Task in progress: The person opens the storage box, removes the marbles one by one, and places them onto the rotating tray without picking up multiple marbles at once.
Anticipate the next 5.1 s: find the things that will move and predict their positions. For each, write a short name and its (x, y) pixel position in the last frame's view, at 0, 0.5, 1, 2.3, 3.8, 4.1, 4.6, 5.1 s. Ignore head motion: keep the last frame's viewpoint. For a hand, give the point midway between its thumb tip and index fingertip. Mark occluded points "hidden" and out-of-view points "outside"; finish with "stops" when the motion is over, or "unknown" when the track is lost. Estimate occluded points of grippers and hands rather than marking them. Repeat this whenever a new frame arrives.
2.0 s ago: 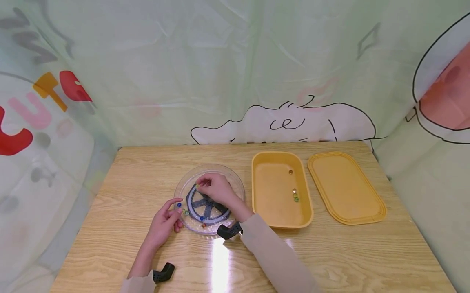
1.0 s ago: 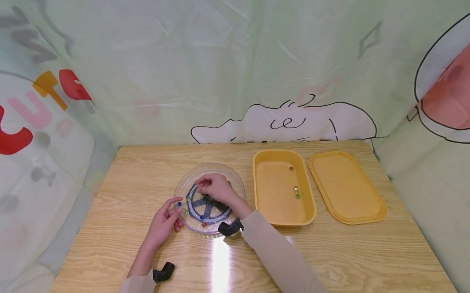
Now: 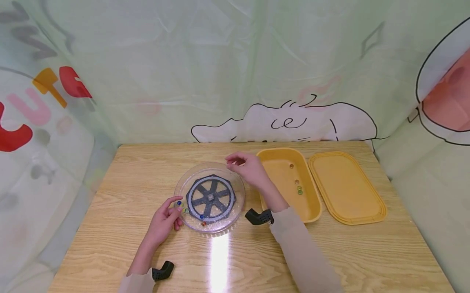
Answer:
right hand: (238, 163) (272, 157) (284, 160) (289, 183) (297, 209) (296, 213) (289, 210) (284, 210)

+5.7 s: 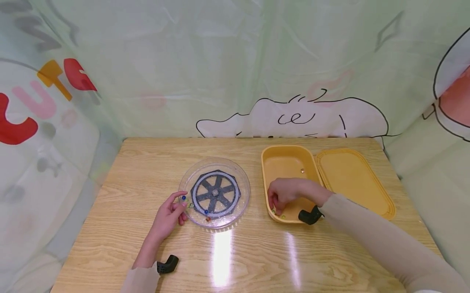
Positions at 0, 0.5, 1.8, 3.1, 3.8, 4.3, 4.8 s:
green glass marble: (280, 211) (271, 207) (267, 200) (270, 189) (256, 185) (241, 186) (226, 184)
right hand: (287, 211) (283, 208) (277, 203) (281, 189) (268, 185) (253, 185) (238, 183)

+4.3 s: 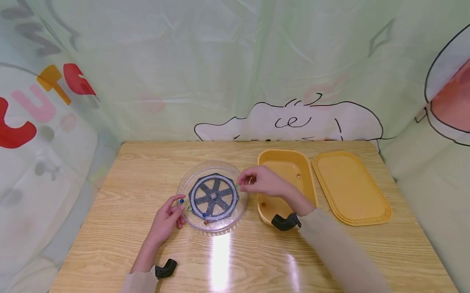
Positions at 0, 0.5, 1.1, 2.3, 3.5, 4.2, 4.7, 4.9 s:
green glass marble: (239, 187) (224, 186) (207, 191) (192, 217) stops
right hand: (250, 187) (236, 185) (218, 191) (220, 186) (270, 177) (276, 199) (276, 206) (276, 205)

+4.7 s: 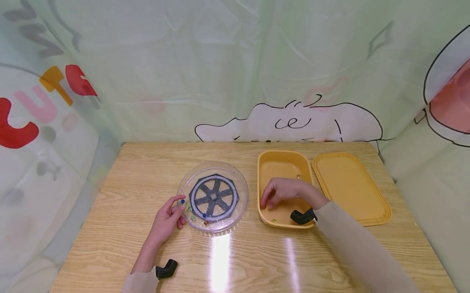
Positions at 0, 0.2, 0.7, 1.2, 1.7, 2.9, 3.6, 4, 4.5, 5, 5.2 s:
amber glass marble: (264, 207) (265, 206) (265, 211) (264, 211) (263, 209) (263, 203) (266, 193) (259, 188) (246, 186) (229, 185) (223, 185)
right hand: (276, 207) (276, 206) (276, 209) (275, 209) (273, 208) (274, 203) (274, 193) (269, 189) (257, 188) (240, 186) (235, 187)

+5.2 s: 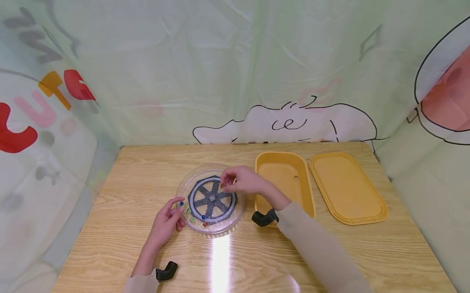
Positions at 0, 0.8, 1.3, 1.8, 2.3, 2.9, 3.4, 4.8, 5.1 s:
amber glass marble: (222, 186) (204, 189) (202, 191) (203, 195) (202, 215) stops
right hand: (233, 188) (216, 190) (214, 192) (215, 194) (218, 196) (230, 190) (256, 183) (283, 217) (281, 214)

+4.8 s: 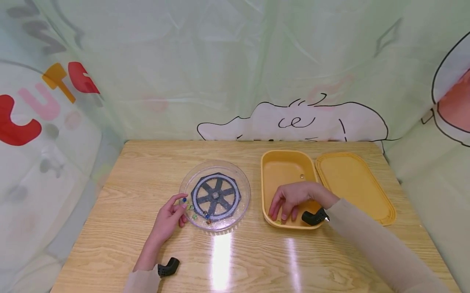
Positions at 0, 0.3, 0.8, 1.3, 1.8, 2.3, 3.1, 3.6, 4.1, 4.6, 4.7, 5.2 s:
yellow glass marble: hidden (272, 215) (269, 206) (268, 210) (269, 208) (307, 225) (307, 225) (307, 225) (307, 225) (307, 225) (307, 225) (271, 215)
right hand: (288, 217) (285, 214) (281, 207) (279, 210) (280, 209) (281, 209) (305, 220) (306, 226) (297, 223) (289, 214) (288, 214) (283, 216)

